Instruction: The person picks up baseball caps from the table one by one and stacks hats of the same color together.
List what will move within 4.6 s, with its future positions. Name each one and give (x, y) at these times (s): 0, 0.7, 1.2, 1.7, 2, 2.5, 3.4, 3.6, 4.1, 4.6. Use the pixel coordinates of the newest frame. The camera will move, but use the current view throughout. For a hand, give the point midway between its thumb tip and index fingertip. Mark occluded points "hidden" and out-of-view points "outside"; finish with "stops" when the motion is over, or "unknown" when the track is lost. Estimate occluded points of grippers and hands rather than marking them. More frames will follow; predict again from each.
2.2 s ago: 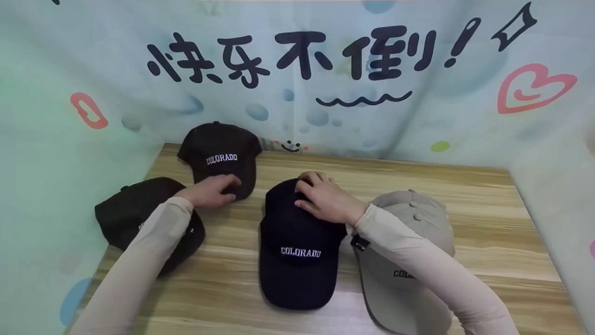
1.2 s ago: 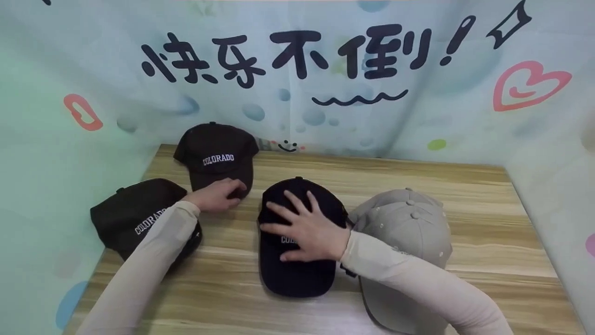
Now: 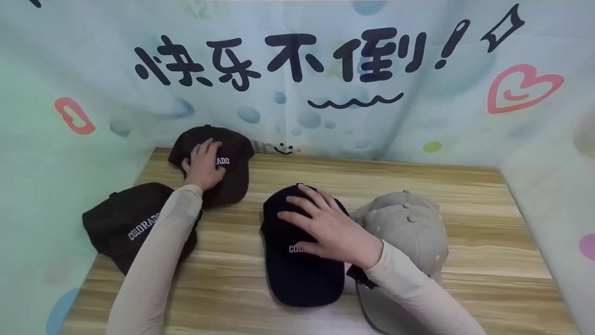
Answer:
brown Colorado baseball cap: (215, 163) (215, 176) (217, 181) (221, 184) (226, 196) (227, 200) (218, 197) (219, 216) (219, 231) (221, 236)
left hand: (220, 150) (222, 145) (212, 137) (215, 138) (217, 139) (223, 150) (221, 152) (224, 170) (219, 183) (233, 186)
right hand: (286, 225) (311, 216) (322, 202) (344, 187) (342, 191) (337, 192) (332, 194) (330, 195) (326, 199) (315, 205)

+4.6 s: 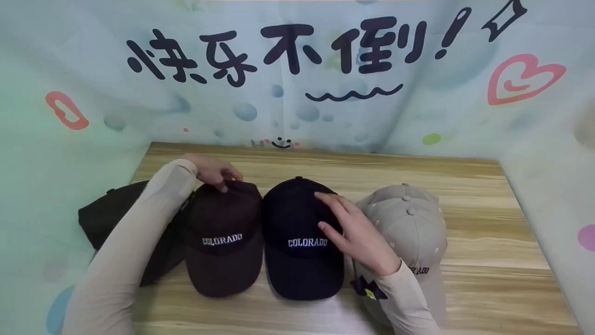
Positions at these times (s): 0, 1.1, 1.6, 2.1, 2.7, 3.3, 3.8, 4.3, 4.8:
brown Colorado baseball cap: (222, 236) (230, 222) (230, 222) (230, 222) (230, 222) (230, 222) (230, 222) (230, 222) hidden
dark brown Colorado baseball cap: (133, 230) hidden hidden (135, 217) (146, 206) (183, 230) (207, 228) (224, 226) (226, 231)
right hand: (316, 201) (234, 273) (236, 270) (231, 265) (229, 264) (249, 258) (293, 240) (302, 236) (303, 235)

